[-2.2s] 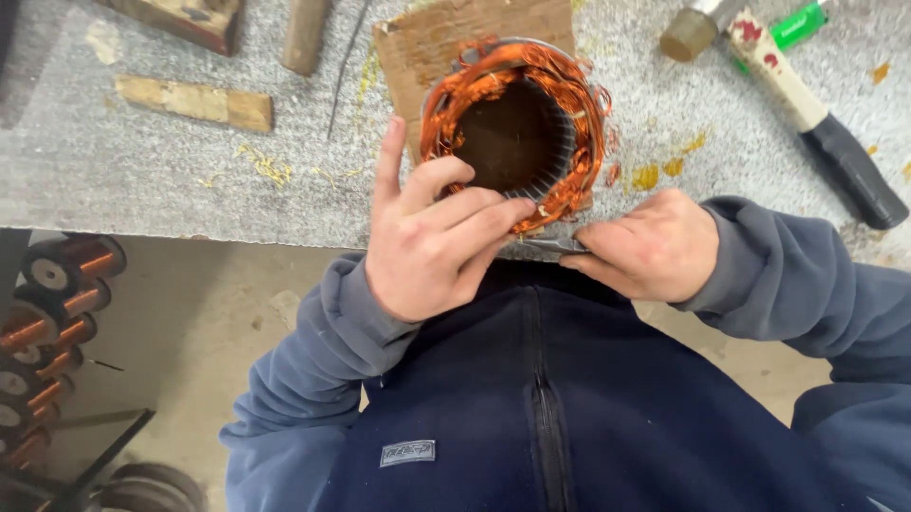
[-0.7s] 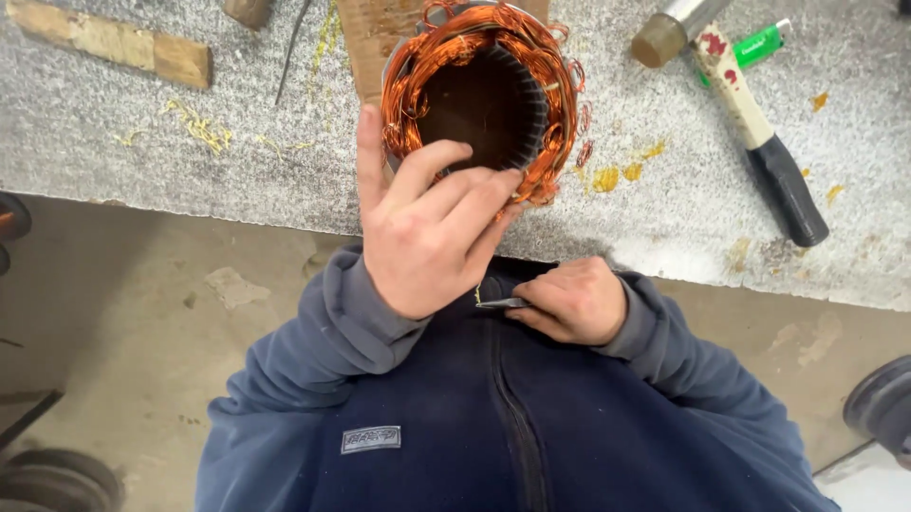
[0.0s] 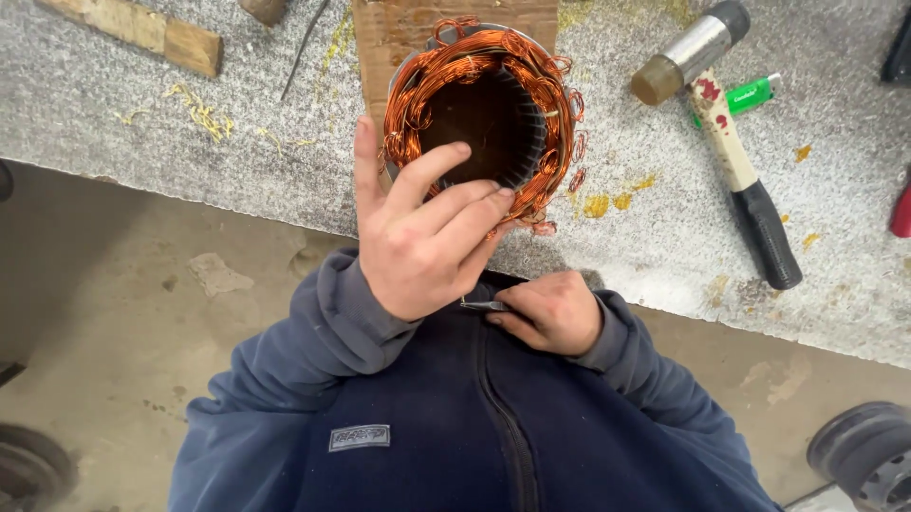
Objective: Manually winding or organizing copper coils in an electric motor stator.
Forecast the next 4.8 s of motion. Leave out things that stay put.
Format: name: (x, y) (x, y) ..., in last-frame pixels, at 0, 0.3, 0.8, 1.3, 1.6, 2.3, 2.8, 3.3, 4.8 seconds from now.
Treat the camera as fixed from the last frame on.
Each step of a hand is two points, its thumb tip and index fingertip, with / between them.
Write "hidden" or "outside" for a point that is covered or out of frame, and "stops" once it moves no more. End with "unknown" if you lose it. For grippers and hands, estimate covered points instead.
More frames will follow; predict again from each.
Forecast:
stator with copper windings: (481, 128) (476, 133) (493, 142) (493, 142) (493, 142) (493, 142) (498, 161) (485, 161) (470, 179)
red-handled needle-nose pliers: (501, 306) (500, 306) (492, 302) (494, 304) (517, 280) (583, 285) (531, 286) (594, 210) (591, 325)
left hand: (500, 218)/(502, 193) (505, 221)/(501, 196) (459, 310)/(470, 284) (426, 303)/(438, 290) (280, 182)/(261, 180) (263, 192)/(289, 134) (359, 197)/(420, 87) (398, 316)/(390, 194) (461, 267)/(474, 252)
right hand: (495, 321)/(503, 306) (492, 318)/(500, 303) (486, 315)/(490, 295) (494, 324)/(484, 294) (510, 301)/(506, 276) (544, 294)/(543, 283) (529, 311)/(527, 266) (589, 229)/(566, 151) (572, 322)/(567, 308)

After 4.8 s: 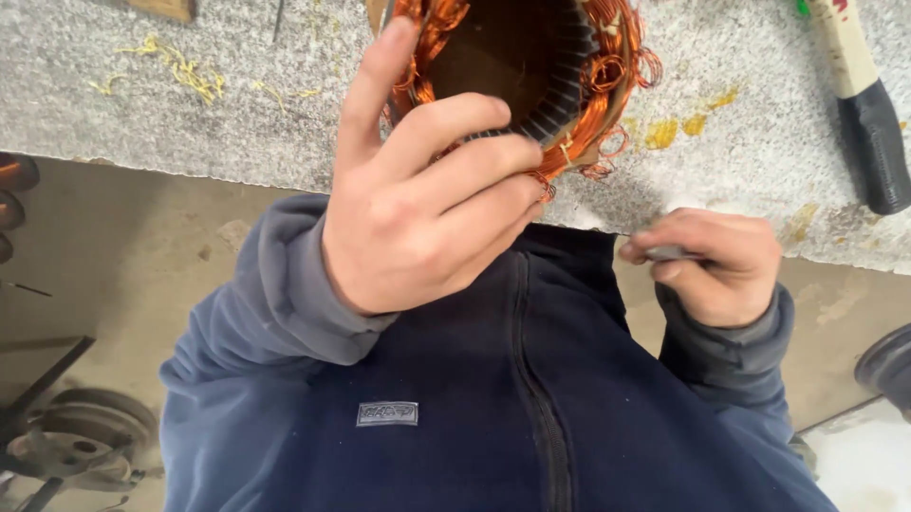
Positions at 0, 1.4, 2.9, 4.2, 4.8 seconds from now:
stator with copper windings: (510, 60) (549, 89) (566, 105) (620, 79) (620, 79)
red-handled needle-nose pliers: (678, 255) (607, 212) (602, 206) (592, 315) (604, 258)
short piece of pale binding string: (565, 154) (565, 154) (565, 154) (530, 325) (336, 124)
left hand: (504, 197)/(521, 176) (498, 186)/(509, 154) (527, 195)/(546, 149) (516, 341)/(550, 294) (337, 164)/(342, 146)
right hand: (651, 251)/(645, 233) (627, 226)/(578, 199) (583, 234)/(606, 234) (589, 354)/(599, 328) (604, 285)/(590, 261)

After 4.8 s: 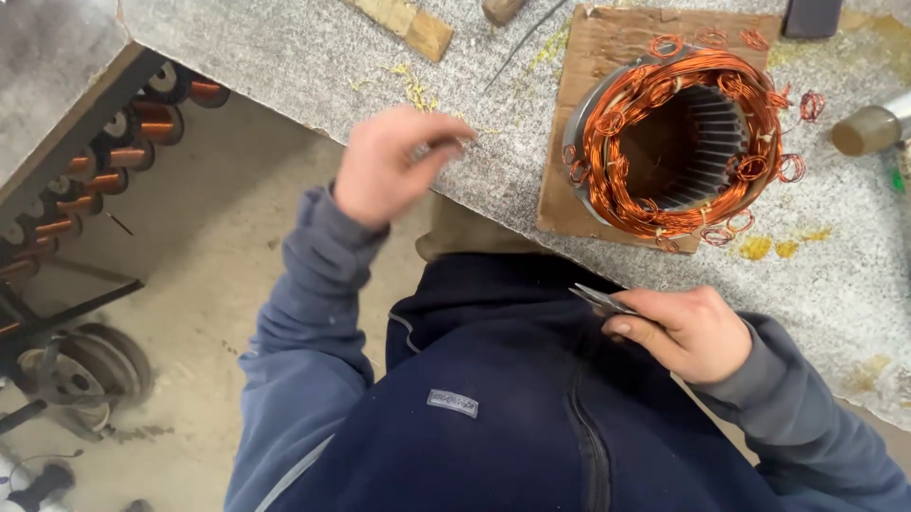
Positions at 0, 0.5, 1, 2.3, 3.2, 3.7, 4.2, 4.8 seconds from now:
stator with copper windings: (678, 144) (678, 144) (678, 144) (636, 155) (637, 148) (651, 152) stops
red-handled needle-nose pliers: (623, 309) (655, 300) (658, 306) (661, 282) (585, 402) (610, 340) (591, 312) (604, 306)
short piece of pale binding string: (474, 135) (414, 109) hidden hidden hidden hidden hidden hidden
short piece of pale binding string: hidden (646, 223) (646, 223) hidden (542, 371) (573, 313) hidden hidden
left hand: (463, 160)/(474, 148) (409, 118)/(421, 95) (525, 202)/(548, 192) (592, 223)/(665, 209) (583, 219)/(660, 224) (549, 301)/(588, 256) (533, 285)/(546, 276) (376, 126)/(388, 111)
right hand: (620, 330)/(611, 311) (654, 312)/(634, 297) (669, 315)/(642, 294) (635, 300)/(653, 290) (611, 340)/(622, 332) (594, 356)/(605, 334) (581, 336)/(581, 304) (600, 321)/(593, 295)

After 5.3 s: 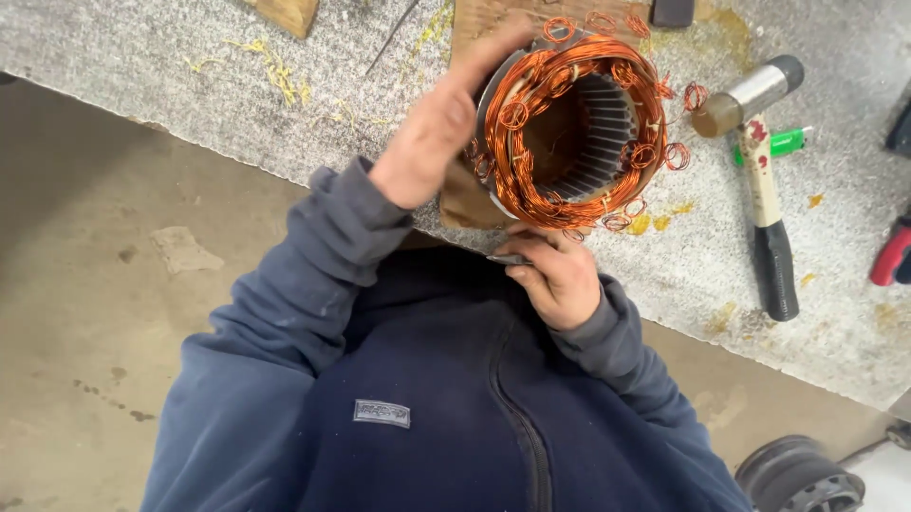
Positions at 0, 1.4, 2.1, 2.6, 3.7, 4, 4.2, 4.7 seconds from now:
stator with copper windings: (572, 132) (532, 148) (543, 145) (544, 147) (546, 147) (555, 148) (555, 150) (575, 159)
red-handled needle-nose pliers: (521, 260) (638, 210) (623, 203) (623, 205) (623, 210) (629, 214) (630, 215) hidden
left hand: (453, 106)/(501, 31) (486, 206)/(522, 206) (494, 241)/(483, 217) (470, 229)/(458, 205) (494, 228)/(509, 209) (479, 194)/(493, 168) (482, 191)/(506, 171) (488, 176)/(499, 156)
right hand: (513, 269)/(506, 249) (638, 213)/(617, 213) (611, 206)/(611, 202) (609, 205)/(612, 200) (603, 205)/(610, 196) (606, 201)/(609, 192) (608, 200)/(611, 190) (619, 198)/(617, 197)

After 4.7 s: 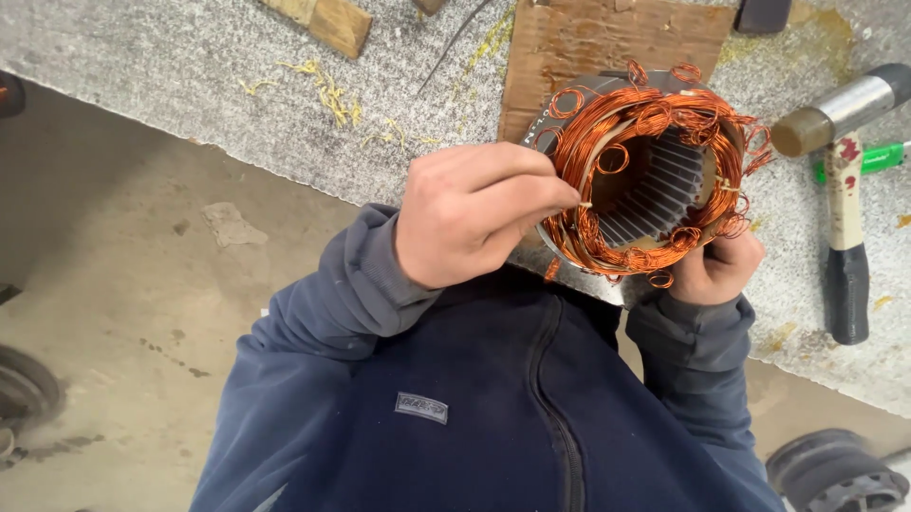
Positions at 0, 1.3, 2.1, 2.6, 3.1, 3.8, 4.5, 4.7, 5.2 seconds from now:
stator with copper windings: (641, 174) (620, 164) (614, 164) (606, 159) (609, 157) (615, 153) (611, 153) (608, 151) (622, 147)
red-handled needle-nose pliers: hidden (692, 241) (683, 232) (676, 223) (673, 222) (670, 217) stops
left hand: (551, 210)/(566, 193) (558, 257)/(593, 222) (558, 249)/(557, 228) (536, 260)/(535, 237) (533, 270)/(545, 241) (538, 229)/(566, 218) (541, 233)/(558, 215) (539, 232)/(557, 216) (556, 191)/(572, 172)
right hand: (685, 217)/(683, 215) (668, 219)/(675, 203) (658, 222)/(668, 211) (656, 221)/(668, 215) (654, 221)/(669, 219) (653, 219)/(665, 219) stops

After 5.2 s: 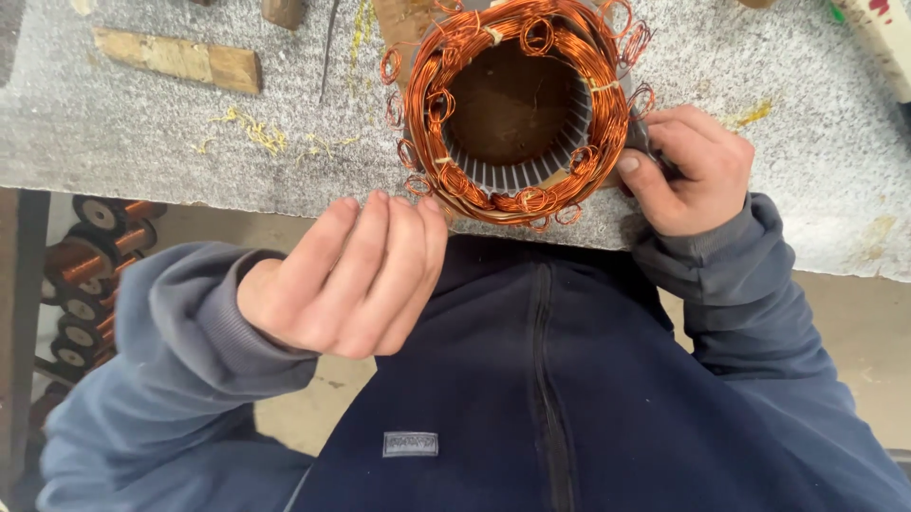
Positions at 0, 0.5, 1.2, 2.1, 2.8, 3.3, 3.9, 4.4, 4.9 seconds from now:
stator with copper windings: (517, 107) (512, 119) (522, 114) (516, 119) (513, 119) (515, 113) (530, 109) (529, 102) (538, 100)
red-handled needle-nose pliers: (642, 142) (640, 150) (639, 148) (639, 150) (639, 146) (643, 143) (659, 138) (668, 138) (669, 140)
left hand: (406, 213)/(412, 188) (431, 227)/(423, 211) (420, 191)/(438, 173) (442, 205)/(441, 194) (421, 220)/(458, 210) (431, 223)/(462, 218) (441, 229)/(475, 230) (441, 226)/(474, 231) (394, 203)/(335, 192)
right hand: (627, 155)/(636, 141) (624, 162)/(637, 147) (624, 160)/(637, 149) (621, 163)/(636, 148) (624, 159)/(639, 147) (624, 159)/(639, 145) (636, 152)/(652, 133) (637, 147)/(653, 131) (641, 145)/(659, 131)

